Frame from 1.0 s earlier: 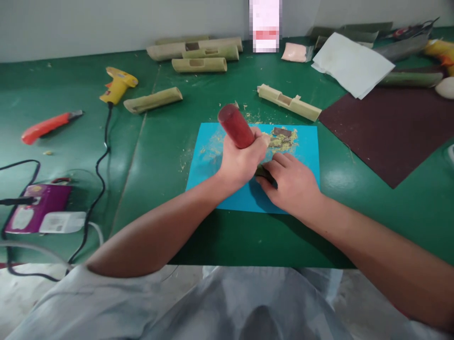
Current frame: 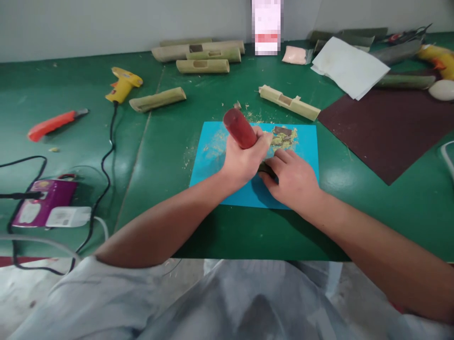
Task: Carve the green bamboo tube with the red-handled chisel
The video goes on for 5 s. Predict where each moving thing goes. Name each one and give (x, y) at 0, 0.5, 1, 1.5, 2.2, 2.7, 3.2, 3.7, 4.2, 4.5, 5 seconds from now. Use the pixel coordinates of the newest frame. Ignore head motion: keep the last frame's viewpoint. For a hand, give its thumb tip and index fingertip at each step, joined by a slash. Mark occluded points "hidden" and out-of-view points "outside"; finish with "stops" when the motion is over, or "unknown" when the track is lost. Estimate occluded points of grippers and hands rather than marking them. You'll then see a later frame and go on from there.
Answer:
red-handled chisel: (243, 131) (234, 130) (238, 137) (235, 132) (232, 132) (242, 134) (232, 126) (242, 136) (235, 126) (243, 134) (242, 131)
left hand: (273, 136)/(256, 154) (270, 126)/(253, 150) (270, 137)/(253, 155) (272, 127)/(256, 152) (266, 127)/(253, 152) (280, 130)/(259, 152) (272, 129)/(250, 151) (278, 132)/(258, 153) (274, 123)/(255, 151) (278, 133)/(257, 154) (273, 133)/(257, 150)

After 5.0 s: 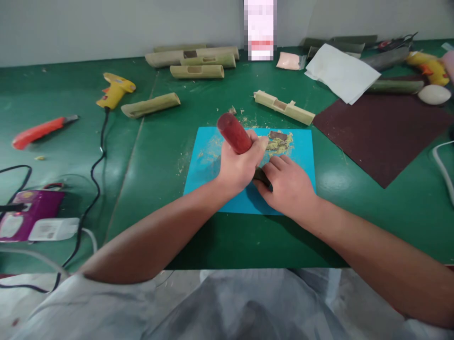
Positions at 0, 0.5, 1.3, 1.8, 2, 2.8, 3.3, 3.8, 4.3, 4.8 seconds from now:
red-handled chisel: (238, 137) (230, 135) (234, 135) (198, 121) (126, 108) (107, 104) (114, 104) (112, 100) (111, 100) (81, 105)
green bamboo tube being carved: (259, 175) (259, 173) (259, 172) (253, 166) (250, 153) (323, 101) (310, 109) (260, 146) (265, 141) (261, 148)
left hand: (269, 138)/(253, 156) (266, 136)/(248, 159) (267, 147)/(250, 162) (242, 114)/(231, 143) (193, 92)/(194, 130) (193, 84)/(194, 131) (202, 89)/(200, 132) (203, 86)/(199, 131) (200, 83)/(197, 129) (186, 81)/(188, 133)
right hand: (258, 178)/(261, 178) (258, 176)/(262, 180) (257, 177)/(262, 181) (259, 175)/(264, 175) (262, 167)/(265, 164) (289, 145)/(292, 135) (281, 150)/(285, 143) (263, 172)/(265, 165) (265, 170)/(268, 165) (271, 166)/(275, 161)

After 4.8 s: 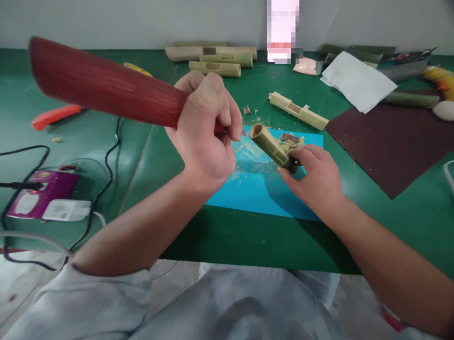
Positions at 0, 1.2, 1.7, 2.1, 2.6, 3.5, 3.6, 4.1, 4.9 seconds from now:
red-handled chisel: (131, 94) (245, 127) (230, 117) (239, 117) (241, 131) (232, 137) (235, 137) (243, 140) (240, 130)
green bamboo tube being carved: (273, 148) (274, 164) (273, 162) (274, 162) (270, 167) (266, 169) (267, 169) (268, 170) (264, 168)
left hand: (222, 79)/(217, 129) (294, 121)/(272, 152) (280, 106)/(268, 152) (292, 112)/(273, 149) (272, 123)/(263, 146) (263, 131)/(258, 149) (264, 131)/(258, 149) (272, 136)/(262, 152) (267, 127)/(260, 140)
right hand: (282, 167)/(286, 163) (285, 173)/(276, 162) (282, 169)/(278, 161) (282, 171)/(279, 163) (280, 176)/(279, 172) (274, 178)/(275, 177) (274, 178)/(275, 177) (273, 177)/(276, 176) (268, 176)/(271, 174)

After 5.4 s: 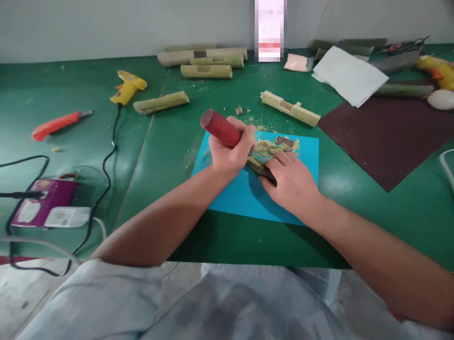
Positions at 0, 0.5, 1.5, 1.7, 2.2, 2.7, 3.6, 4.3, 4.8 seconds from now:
red-handled chisel: (226, 132) (227, 128) (213, 123) (215, 126) (137, 103) (227, 129) (230, 132) (233, 135) (227, 126)
left hand: (256, 125)/(251, 143) (257, 125)/(247, 145) (241, 114)/(243, 138) (244, 122)/(246, 144) (172, 74)/(221, 142) (259, 124)/(251, 144) (258, 129)/(251, 146) (262, 132)/(252, 153) (254, 118)/(249, 142)
right hand: (262, 175)/(265, 172) (259, 177)/(262, 177) (274, 173)/(271, 167) (280, 176)/(270, 162) (284, 166)/(271, 156) (269, 174)/(268, 166) (261, 177)/(265, 177) stops

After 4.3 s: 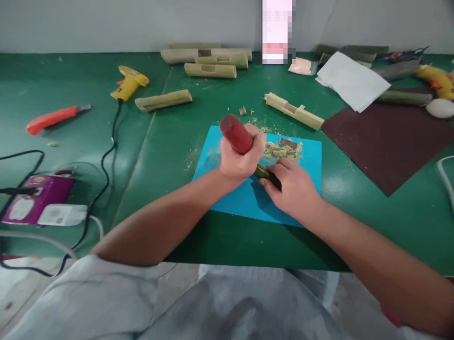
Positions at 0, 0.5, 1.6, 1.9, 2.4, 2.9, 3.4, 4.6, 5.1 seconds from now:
red-handled chisel: (239, 137) (233, 127) (233, 133) (236, 133) (232, 129) (234, 132) (230, 132) stops
left hand: (269, 135)/(256, 155) (260, 121)/(254, 144) (264, 127)/(254, 147) (269, 131)/(252, 152) (261, 124)/(253, 144) (259, 129)/(258, 135) (254, 123)/(251, 135) (260, 122)/(250, 145) (251, 119)/(245, 138)

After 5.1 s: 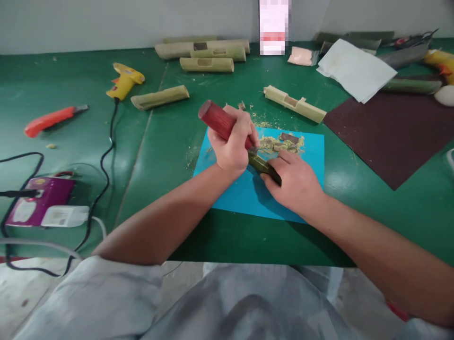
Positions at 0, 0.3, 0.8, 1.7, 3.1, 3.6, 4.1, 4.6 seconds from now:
red-handled chisel: (226, 125) (229, 126) (236, 125) (229, 128) (223, 122) (229, 128) (229, 127) (223, 123)
left hand: (250, 111)/(245, 132) (258, 117)/(252, 139) (269, 115)/(258, 139) (259, 117)/(253, 139) (250, 114)/(245, 137) (257, 116)/(252, 140) (257, 116)/(253, 140) (253, 112)/(246, 135)

